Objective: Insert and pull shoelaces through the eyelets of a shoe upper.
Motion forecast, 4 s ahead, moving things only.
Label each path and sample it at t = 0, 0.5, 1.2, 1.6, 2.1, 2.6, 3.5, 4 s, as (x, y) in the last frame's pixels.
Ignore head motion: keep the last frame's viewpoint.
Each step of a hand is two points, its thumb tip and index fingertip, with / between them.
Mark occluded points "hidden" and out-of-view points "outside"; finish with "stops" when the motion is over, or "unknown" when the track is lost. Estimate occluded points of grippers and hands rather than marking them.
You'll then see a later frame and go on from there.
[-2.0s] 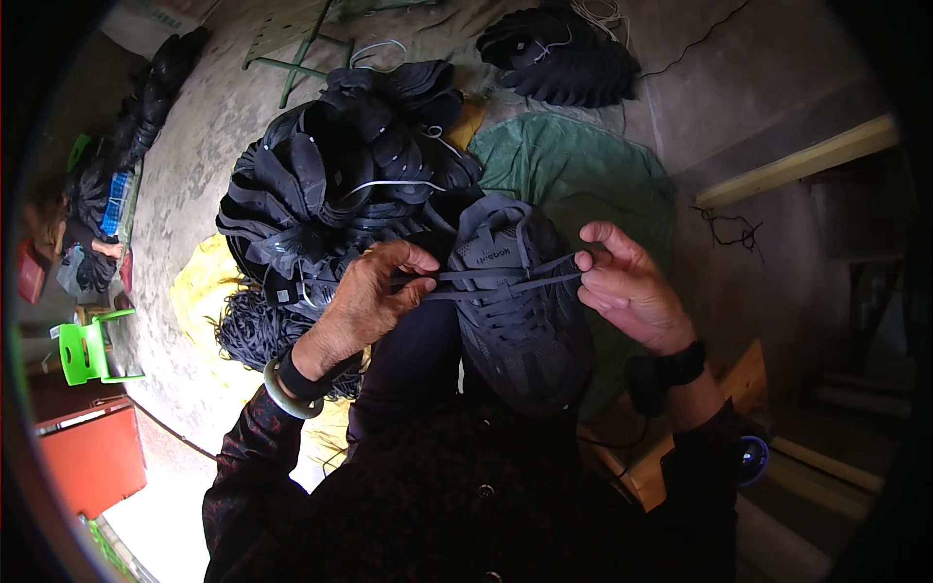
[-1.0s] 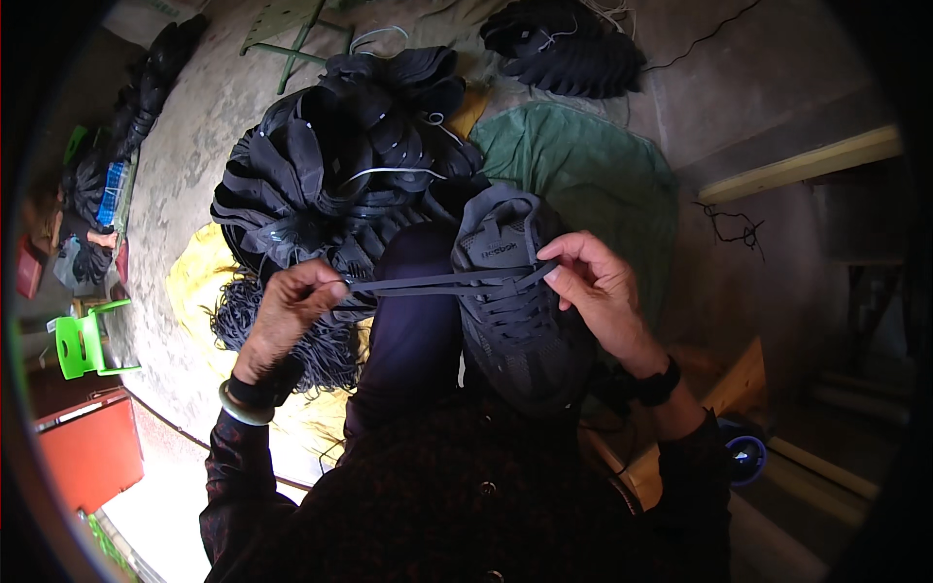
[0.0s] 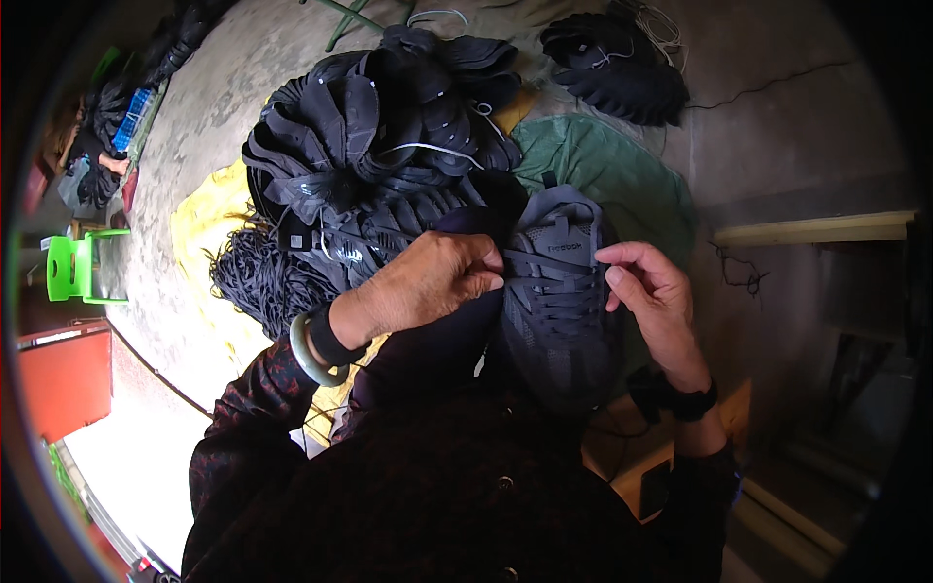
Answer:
dark gray shoe upper: (561, 302) (559, 303) (555, 339) (555, 339) (555, 339) (555, 339) (542, 303) (543, 305)
dark gray flat shoelace: (554, 277) (546, 276) (477, 313) (498, 313) (520, 267) (529, 277) stops
left hand: (495, 281)/(495, 269) (504, 285)/(508, 265) (467, 358)/(448, 342) (465, 368)/(443, 354) (397, 325)/(391, 317) (446, 299)/(456, 268) (509, 285)/(504, 288) (515, 288)/(507, 289)
right hand: (611, 272)/(598, 255) (577, 268)/(566, 257) (486, 292)/(436, 252) (509, 292)/(482, 278) (621, 239)/(619, 235) (576, 269)/(576, 265) (549, 275)/(562, 275) (557, 281)/(564, 280)

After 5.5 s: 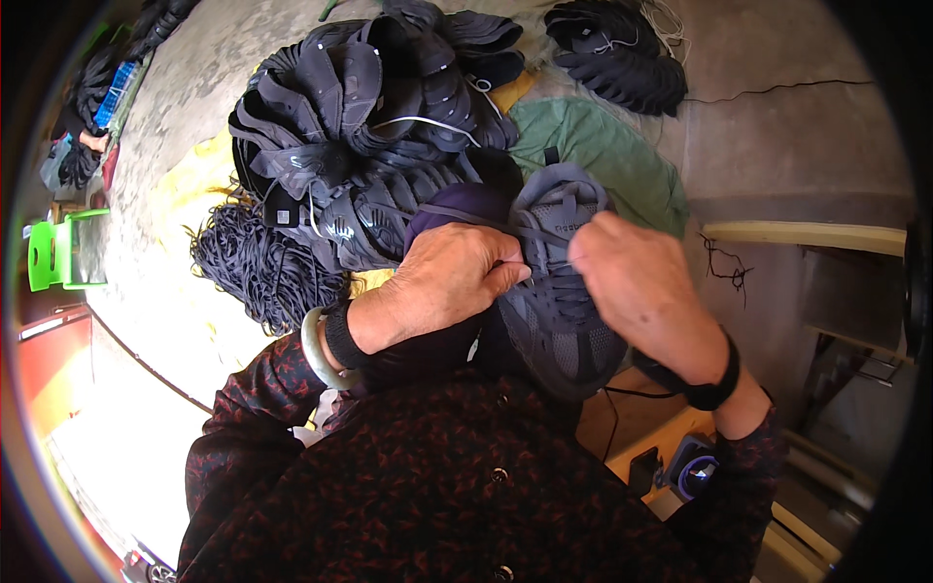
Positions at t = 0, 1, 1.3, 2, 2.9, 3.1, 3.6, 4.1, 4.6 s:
dark gray shoe upper: (563, 289) (565, 288) (563, 285) (567, 283) (567, 283) (567, 283) (578, 289) stops
dark gray flat shoelace: (547, 265) (573, 263) (560, 261) (567, 266) (551, 251) (564, 252) (585, 264) stops
left hand: (523, 275)/(508, 270) (508, 289)/(502, 287) (498, 297)/(497, 281) (500, 258)/(508, 209) (384, 252)/(388, 239) (479, 224)/(491, 212) (567, 233)/(579, 219) (574, 240)/(578, 228) (574, 249)/(582, 239)
right hand: (591, 263)/(589, 256) (705, 188)/(690, 160) (763, 169)/(754, 151) (847, 191)/(842, 184) (622, 223)/(618, 220) (620, 241)/(619, 238) (622, 251)/(627, 250) (616, 254)/(616, 257) (615, 251)/(616, 257)

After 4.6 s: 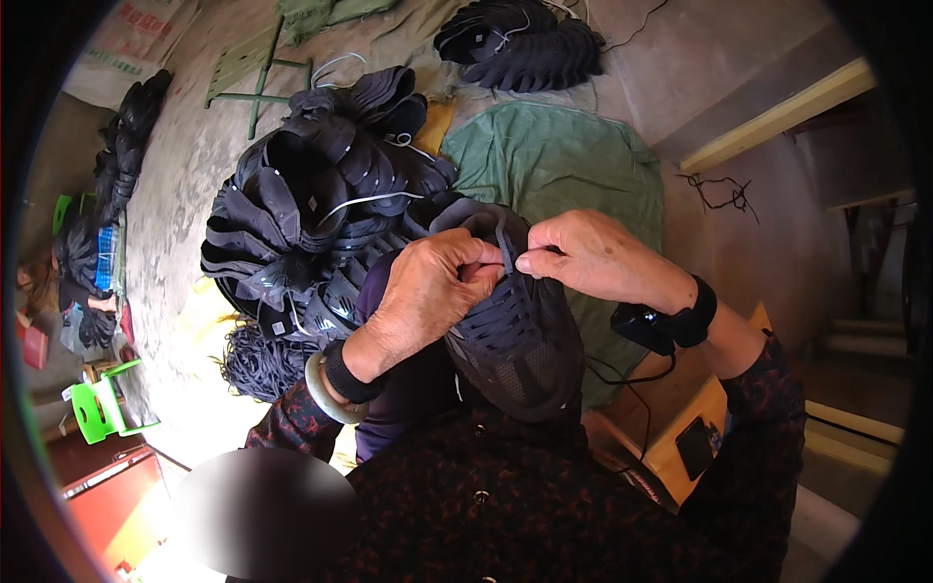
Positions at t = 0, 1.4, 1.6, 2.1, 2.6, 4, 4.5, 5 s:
dark gray shoe upper: (513, 315) (501, 310) (502, 311) (502, 316) (502, 316) (502, 316) (502, 316) (487, 315)
dark gray flat shoelace: (510, 291) (458, 286) (459, 286) (472, 283) (485, 285) (471, 323) (454, 297) (471, 297)
left hand: (491, 276)/(496, 262) (268, 346)/(266, 346) (277, 345)/(276, 345) (362, 308)/(367, 287) (413, 294)/(419, 282) (433, 338)/(415, 331) (411, 339)/(403, 332) (431, 291)/(431, 266)
right hand: (530, 260)/(542, 262) (529, 256)/(543, 258) (540, 258)/(547, 257) (559, 257)/(538, 242) (574, 257)/(543, 212) (417, 299)/(382, 273) (476, 252)/(477, 246) (468, 269)/(469, 261)

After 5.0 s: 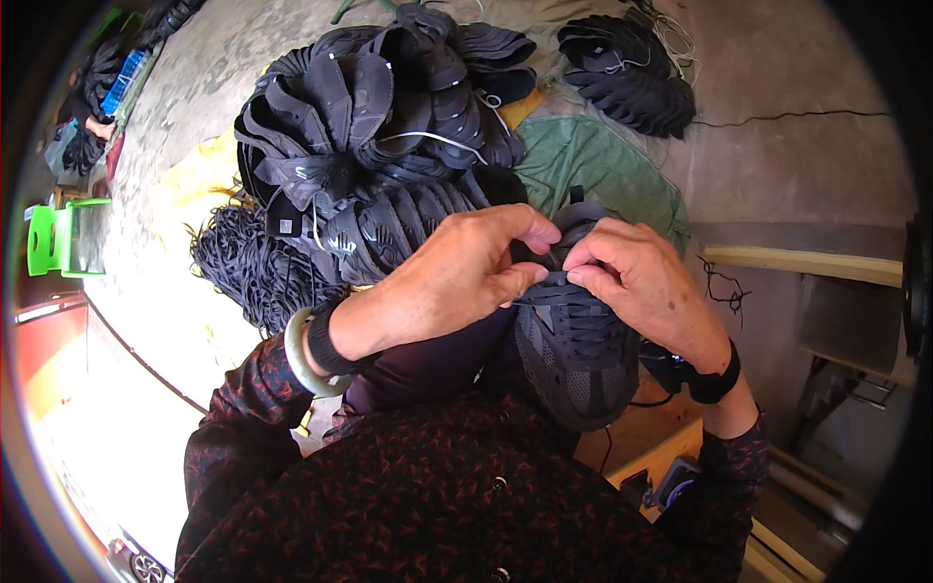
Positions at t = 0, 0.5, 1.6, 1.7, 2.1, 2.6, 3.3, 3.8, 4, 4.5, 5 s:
dark gray flat shoelace: (569, 297) (565, 297) (567, 308) (568, 307) (583, 290) (580, 295) (557, 296) (509, 285) (522, 288) (563, 294) (589, 342)
left hand: (539, 276)/(547, 252) (532, 278)/(534, 274) (539, 285)/(529, 277) (539, 284)/(530, 276) (531, 277)/(522, 273) (495, 227)/(504, 223) (474, 281)/(473, 284) (391, 271)/(394, 264) (449, 266)/(456, 254) (503, 293)/(491, 297) (506, 355)/(490, 352)
right hand: (580, 272)/(581, 265) (583, 272)/(583, 268) (572, 279)/(573, 274) (572, 279)/(573, 275) (663, 230)/(667, 229) (657, 220)/(656, 219) (578, 271)/(575, 269) (543, 256)/(542, 249) (545, 254)/(541, 249) (569, 240)/(561, 238) (489, 319)/(443, 264)

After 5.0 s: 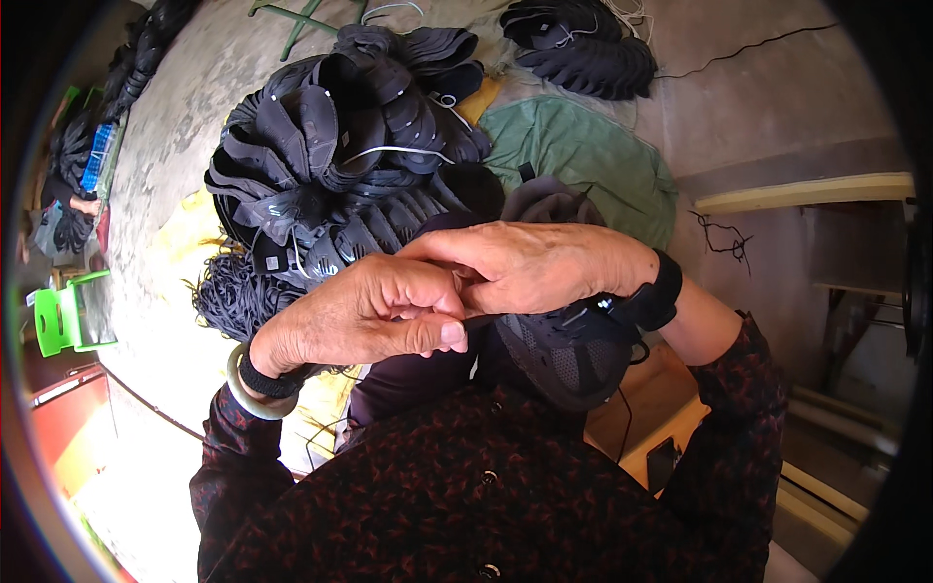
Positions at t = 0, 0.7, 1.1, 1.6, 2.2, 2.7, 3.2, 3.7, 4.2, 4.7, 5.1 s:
dark gray shoe upper: (561, 324) (561, 324) (561, 324) (546, 301) (549, 300) (549, 301) (549, 304) (545, 303) (552, 296) (562, 295) (576, 295)
dark gray flat shoelace: (554, 318) (517, 276) (517, 275) (538, 285) (530, 284) (532, 288) (540, 293) (536, 293) (572, 266) stops
left hand: (463, 345)/(454, 345) (415, 328)/(413, 324) (394, 330)/(387, 328) (513, 278)/(520, 254) (508, 283)/(505, 288) (510, 285)/(495, 287) (514, 278)/(505, 278) (519, 281)/(499, 282) (490, 278)/(481, 277) (482, 266)/(471, 266) (531, 234)/(539, 227)
right hand: (449, 312)/(398, 268) (579, 245)/(580, 244) (599, 241)/(595, 234) (544, 262)/(545, 260) (548, 270)/(559, 266) (549, 263)/(550, 263) (547, 265)/(545, 262) (541, 268)/(543, 263) (769, 189)/(765, 187) (742, 166)/(734, 160) (638, 188)/(625, 175)

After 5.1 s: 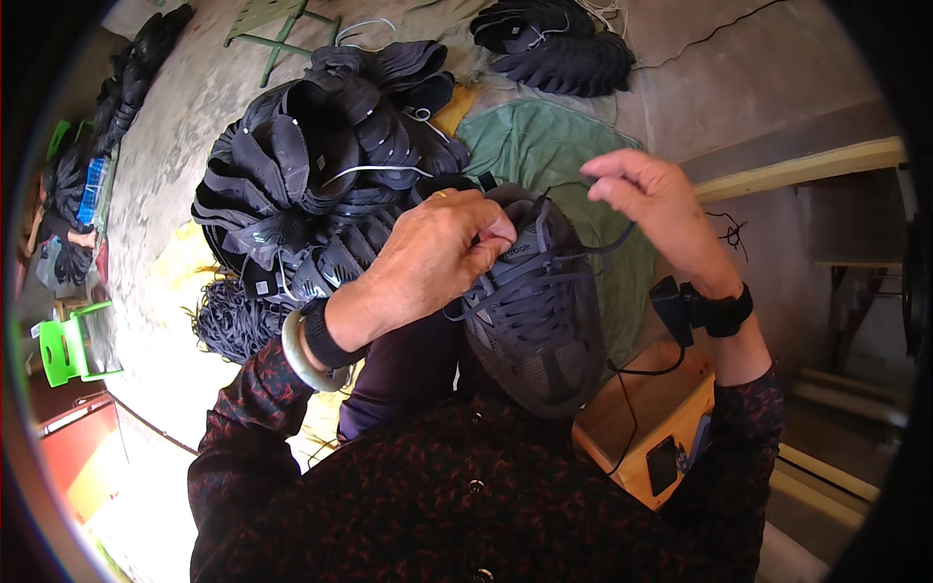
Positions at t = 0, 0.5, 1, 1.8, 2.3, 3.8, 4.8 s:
dark gray shoe upper: (534, 303) (535, 308) (535, 311) (531, 304) (531, 304) (542, 297) (511, 294)
dark gray flat shoelace: (539, 274) (539, 276) (536, 282) (521, 276) (522, 276) (513, 259) (502, 305)
left hand: (492, 244)/(499, 236) (524, 244)/(524, 236) (535, 251)/(533, 239) (425, 207)/(421, 198) (434, 214)/(436, 195) (502, 259)/(490, 245) (465, 213)/(473, 198)
right hand: (600, 185)/(587, 173) (574, 243)/(576, 237) (568, 252)/(577, 247) (561, 222)/(541, 221) (562, 204)/(559, 203) (609, 198)/(584, 203) (593, 203)/(557, 200)

